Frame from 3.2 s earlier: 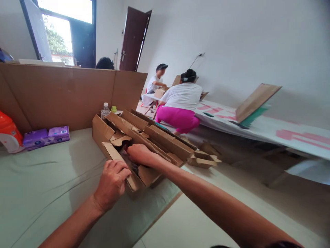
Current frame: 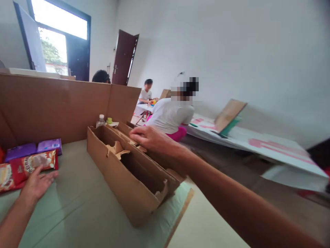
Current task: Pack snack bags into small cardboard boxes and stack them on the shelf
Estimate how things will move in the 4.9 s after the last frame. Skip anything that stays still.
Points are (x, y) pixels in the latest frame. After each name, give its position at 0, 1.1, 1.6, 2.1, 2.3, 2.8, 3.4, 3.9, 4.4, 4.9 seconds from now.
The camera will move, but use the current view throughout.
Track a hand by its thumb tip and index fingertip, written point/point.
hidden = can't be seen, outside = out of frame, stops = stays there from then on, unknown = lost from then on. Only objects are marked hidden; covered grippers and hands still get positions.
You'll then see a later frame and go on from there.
white snack pouch with red trim: hidden (174, 127) (12, 205) outside stops
red snack bag: hidden hidden hidden hidden hidden hidden hidden (123, 120) (54, 178) (34, 185)
left hand: (47, 164)/(46, 162) (143, 152)/(140, 136) (19, 206)/(21, 198) (69, 167)/(64, 155) (118, 145)/(127, 133) (118, 143)/(122, 146) (119, 144)/(120, 145) (114, 139)/(117, 127) (33, 212)/(32, 215) (37, 201)/(34, 199)
right hand: (131, 135)/(128, 138) (189, 128)/(183, 131) (130, 135)/(127, 142) (127, 138)/(128, 137) (126, 142)/(126, 140) (131, 132)/(131, 127) (119, 141)/(120, 138) (131, 115)/(130, 119) (52, 166)/(53, 169) (135, 122)/(132, 126)

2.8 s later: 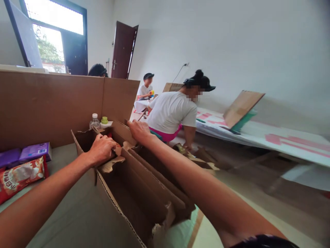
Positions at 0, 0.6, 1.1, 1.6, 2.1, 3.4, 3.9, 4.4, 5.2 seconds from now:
red snack bag: hidden hidden (116, 122) (34, 195) (10, 204) stops
left hand: (111, 150)/(116, 153) (112, 151)/(114, 152) (103, 147)/(107, 132) outside (4, 231)/(4, 225) (158, 161)/(162, 163) (152, 155)/(129, 135) outside (118, 137)/(124, 124)
right hand: (127, 135)/(128, 129) (114, 146)/(116, 142) (124, 117)/(124, 121) (21, 186)/(24, 190) (126, 126)/(123, 130) (164, 157)/(167, 155) unknown

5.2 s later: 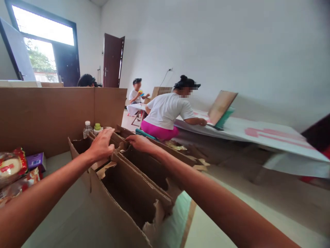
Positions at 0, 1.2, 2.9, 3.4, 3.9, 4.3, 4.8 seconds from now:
purple tissue pack: hidden (121, 139) (7, 200) outside outside stops
small cardboard box: (126, 203) (126, 203) (126, 203) (126, 203) (126, 203) (126, 203) outside
left hand: (111, 145)/(115, 132) (124, 150)/(122, 147) unknown
right hand: (127, 142)/(125, 141) (118, 143)/(120, 140) (7, 196)/(12, 185) outside outside outside/(114, 226) unknown

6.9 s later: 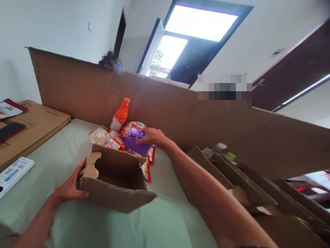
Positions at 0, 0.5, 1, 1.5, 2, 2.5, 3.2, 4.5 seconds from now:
purple tissue pack: (137, 141) (128, 172) (115, 180) (121, 177) hidden hidden hidden hidden
small cardboard box: (116, 180) (118, 180) (117, 182) (113, 181) (111, 180) (115, 182) (49, 119) hidden
small cardboard box: (209, 172) (209, 172) (209, 172) (209, 172) (209, 172) (209, 172) hidden (215, 171)
left hand: (88, 193)/(86, 157) (91, 196)/(88, 158) (91, 195)/(90, 160) (98, 181)/(94, 160) (98, 178)/(104, 165) (99, 196)/(105, 175) (44, 118)/(39, 112) unknown
right hand: (137, 140)/(141, 135) (136, 180)/(136, 167) (125, 181)/(121, 169) (146, 197)/(140, 172) (140, 195)/(134, 175) (143, 192)/(133, 177) (97, 175)/(93, 172) (209, 176)/(216, 165)

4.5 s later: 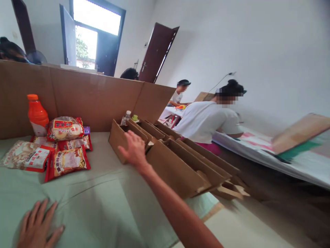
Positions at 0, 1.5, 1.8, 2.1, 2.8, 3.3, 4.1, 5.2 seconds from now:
red snack bag: (68, 162) (68, 162) (66, 168) (81, 134) (36, 233) (35, 245) (38, 240) hidden
small cardboard box: (125, 140) (37, 238) (37, 234) (33, 237) outside outside outside (19, 245)
right hand: (119, 148)/(121, 137) (103, 169)/(100, 171) (71, 162)/(72, 156) (84, 165)/(87, 167) (79, 216)/(77, 224) (57, 220)/(52, 224) outside/(70, 221) (85, 226)/(69, 212)

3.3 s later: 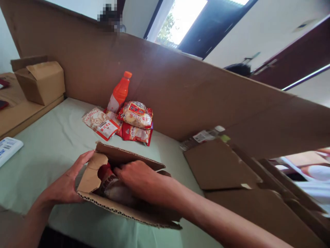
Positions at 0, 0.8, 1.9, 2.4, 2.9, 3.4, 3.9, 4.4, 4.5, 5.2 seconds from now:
red snack bag: (118, 187) (130, 189) hidden hidden hidden hidden hidden hidden hidden hidden
small cardboard box: (126, 189) (162, 192) (127, 185) (42, 143) outside (16, 90) stops
small cardboard box: (253, 214) (253, 214) (253, 214) (253, 214) (253, 214) (253, 214) (253, 214) (216, 201) (203, 196) (138, 180)
left hand: (95, 196)/(93, 152) (94, 190)/(96, 162) (103, 205)/(109, 173) (53, 162)/(54, 147) outside (35, 127)/(20, 107) (121, 194)/(129, 180) (129, 211)/(136, 185) (131, 206)/(129, 164) (111, 194)/(106, 148)
right hand: (128, 180)/(122, 180) (165, 243)/(158, 195) (157, 204)/(145, 183) (135, 160)/(128, 150) (103, 170)/(100, 165) (99, 169)/(95, 166) (198, 165)/(196, 156) unknown

